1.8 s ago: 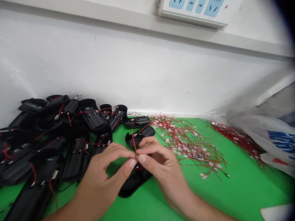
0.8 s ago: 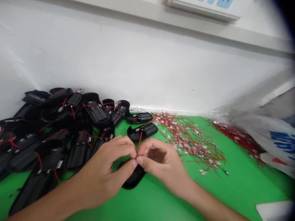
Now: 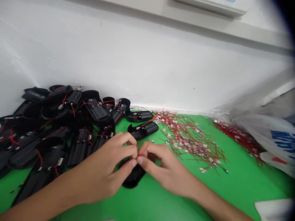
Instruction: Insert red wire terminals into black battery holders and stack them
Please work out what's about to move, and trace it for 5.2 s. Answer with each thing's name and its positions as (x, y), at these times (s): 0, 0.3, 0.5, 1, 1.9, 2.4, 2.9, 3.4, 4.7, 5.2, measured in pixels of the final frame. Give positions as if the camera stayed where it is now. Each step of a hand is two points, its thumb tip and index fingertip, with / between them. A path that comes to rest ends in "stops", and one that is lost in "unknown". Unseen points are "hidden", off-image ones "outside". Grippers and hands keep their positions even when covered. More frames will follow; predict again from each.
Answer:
black battery holder: (135, 173) (135, 173) (135, 173) (138, 159) (139, 159) (139, 159) (139, 159) (140, 158) (143, 158) (146, 156)
red wire with metal terminal: (145, 150) (147, 155) (155, 150) (152, 148) (148, 157) (147, 160) (147, 164) (146, 167) (147, 153) (151, 149)
left hand: (135, 157)/(138, 168) (135, 162)/(135, 176) (138, 177)/(138, 165) (131, 168)/(135, 152) (134, 171)/(138, 161) (136, 171)/(136, 163) (137, 170)/(136, 163) (138, 172)/(137, 164) (135, 171)/(137, 165) (132, 171)/(140, 154)
right hand: (137, 158)/(143, 166) (139, 168)/(147, 178) (146, 158)/(155, 171) (149, 154)/(154, 164) (146, 159)/(149, 167) (145, 162)/(148, 170) (147, 163)/(146, 171) (150, 163)/(147, 172) (149, 176)/(139, 164) (159, 152)/(165, 132)

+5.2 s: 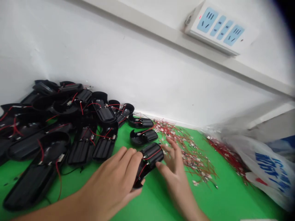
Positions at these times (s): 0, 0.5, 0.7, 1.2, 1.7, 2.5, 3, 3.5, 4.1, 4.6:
black battery holder: (147, 161) (147, 160) (149, 161) (145, 155) (66, 79) (56, 78) stops
black battery holder: (144, 137) (144, 137) (144, 137) (144, 137) (144, 136) (145, 135) (139, 148) (144, 147) stops
red wire with metal terminal: (153, 155) (154, 155) (156, 156) (151, 153) (73, 78) hidden hidden hidden hidden hidden
red wire with metal terminal: hidden hidden hidden hidden hidden hidden hidden (151, 155) (137, 183) (144, 159)
left hand: (132, 174)/(143, 158) (135, 172)/(145, 158) (140, 171)/(146, 159) (133, 167)/(141, 149) (147, 210)/(150, 211) (130, 144)/(134, 141) (124, 161)/(131, 162) (136, 155)/(145, 155) (147, 166)/(150, 160) (143, 150)/(142, 154)
right hand: (159, 159)/(166, 140) (149, 164)/(152, 147) (150, 165)/(154, 150) (157, 150)/(154, 149) (87, 80)/(82, 78) (176, 147)/(172, 147) (171, 144)/(168, 145) (167, 147)/(163, 150) (150, 169)/(147, 174) (144, 165)/(142, 167)

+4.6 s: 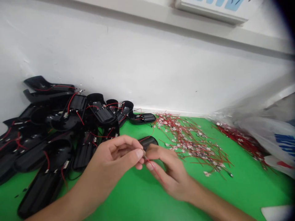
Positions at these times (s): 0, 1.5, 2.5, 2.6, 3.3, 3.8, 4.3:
black battery holder: (145, 145) (140, 150) (141, 150) (141, 150) (142, 151) (143, 152) (141, 149)
red wire with metal terminal: (145, 158) (152, 147) hidden hidden hidden hidden (147, 147)
left hand: (143, 150)/(142, 154) (136, 163)/(140, 143) (139, 165)/(141, 148) (140, 165)/(141, 148) (141, 163)/(140, 150) (142, 164)/(141, 150) (138, 165)/(138, 148)
right hand: (146, 165)/(143, 168) (146, 147)/(148, 157) (149, 152)/(149, 158) (150, 152)/(149, 159) (151, 154)/(149, 161) (150, 154)/(148, 160) (148, 153)/(144, 147)

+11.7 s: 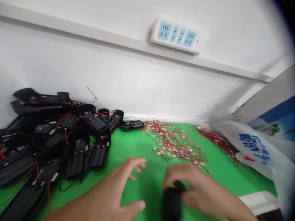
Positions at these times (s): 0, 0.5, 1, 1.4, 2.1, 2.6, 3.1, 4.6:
black battery holder: (173, 204) (127, 182) (138, 181) (134, 167) (132, 172) (132, 172) (131, 158) (125, 153)
red wire with metal terminal: hidden hidden (160, 152) (135, 156) (143, 161) (146, 166) (150, 146) (143, 152)
left hand: (134, 199)/(144, 162) (126, 174)/(137, 155) (116, 162)/(125, 147) (126, 159)/(126, 152) (125, 163)/(127, 168) (127, 166)/(126, 175) (124, 174)/(121, 170) (127, 168)/(125, 159)
right hand: (174, 198)/(170, 194) (161, 146)/(157, 148) (160, 145)/(158, 147) (139, 156)/(137, 156) (136, 168)/(136, 164) (132, 169)/(131, 172) (139, 150)/(143, 159) (135, 153)/(137, 162)

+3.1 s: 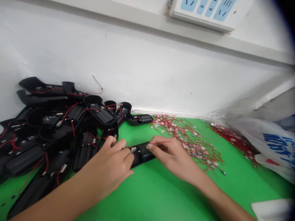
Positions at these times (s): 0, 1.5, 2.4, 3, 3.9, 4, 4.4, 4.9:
black battery holder: (140, 154) (134, 149) (134, 149) (133, 151) (134, 152) stops
red wire with metal terminal: (160, 142) (151, 148) (150, 151) (151, 150) (161, 144) (159, 146) (155, 147) (152, 149)
left hand: (131, 168)/(129, 165) (134, 163)/(132, 153) (136, 164)/(133, 155) (137, 166)/(135, 157) (135, 167)/(135, 158) (135, 166)/(134, 159) (135, 168)/(135, 160) (137, 168)/(136, 160)
right hand: (148, 146)/(152, 155) (143, 148)/(145, 157) (143, 152)/(144, 160) (143, 152)/(149, 161) (150, 145)/(155, 156) (148, 148)/(154, 159) (146, 150)/(151, 159) (145, 153)/(151, 162)

